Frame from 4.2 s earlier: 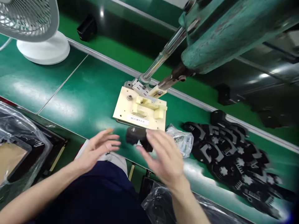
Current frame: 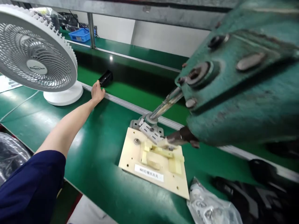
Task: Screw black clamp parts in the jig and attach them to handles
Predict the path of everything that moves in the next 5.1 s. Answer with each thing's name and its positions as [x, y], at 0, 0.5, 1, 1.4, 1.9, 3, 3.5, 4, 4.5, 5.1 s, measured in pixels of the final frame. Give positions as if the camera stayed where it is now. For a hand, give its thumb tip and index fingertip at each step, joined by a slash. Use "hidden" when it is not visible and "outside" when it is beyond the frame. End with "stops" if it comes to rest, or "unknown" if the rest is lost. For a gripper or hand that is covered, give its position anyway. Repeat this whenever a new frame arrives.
black handle housing: [106, 78] [110, 78] [91, 165] outside outside outside outside outside outside outside
left hand: [103, 90]/[99, 81] [111, 79]/[107, 79] [86, 173]/[99, 151] outside outside outside outside outside outside outside

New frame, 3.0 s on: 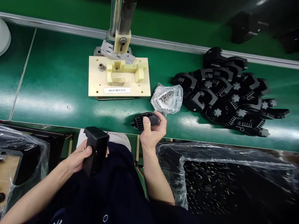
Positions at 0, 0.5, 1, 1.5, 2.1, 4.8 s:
black clamp with metal rivet: [146, 121] [144, 121] [138, 130] [119, 141] [112, 146] [86, 151]
black handle housing: [95, 150] [96, 146] [93, 144] [91, 141] [89, 143] [74, 155]
left hand: [90, 146]/[107, 142] [91, 139]/[108, 133] [88, 133]/[104, 130] [91, 134]/[96, 136] [90, 136]/[92, 138] [92, 146]/[89, 147]
right hand: [144, 115]/[155, 110] [142, 127]/[146, 119] [140, 139]/[129, 129] [118, 148]/[113, 127] [116, 140]/[108, 143] [87, 162]/[93, 156]

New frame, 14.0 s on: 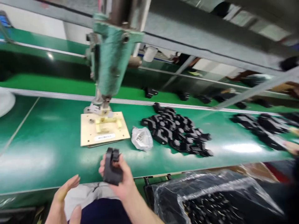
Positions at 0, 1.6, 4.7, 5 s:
black curved clamp body: [111, 169] [100, 132] [100, 127] [100, 127]
black ribbed clamp jaw: [115, 156] [98, 133] [95, 130] [95, 130]
small metal screw: hidden hidden [97, 189] [97, 181]
right hand: [119, 152]/[105, 156] [114, 127]/[114, 124] [97, 187]/[97, 189] [98, 176]/[99, 181]

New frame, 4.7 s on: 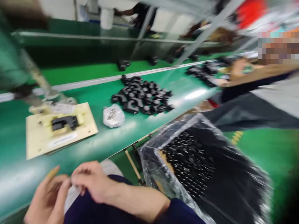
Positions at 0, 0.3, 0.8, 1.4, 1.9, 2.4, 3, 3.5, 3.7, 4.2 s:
small metal screw: [71, 180] [67, 174] [69, 169] [67, 167] [69, 166] [68, 169] [56, 118] [47, 111] [49, 109] [51, 109]
right hand: [68, 180]/[73, 180] [67, 169]/[70, 173] [72, 166]/[69, 169] [69, 165]/[65, 169] [67, 164]/[71, 168] [67, 168]/[70, 172] [57, 119]/[57, 124] [50, 109]/[50, 113] [50, 109]/[50, 112] [53, 107]/[56, 113]

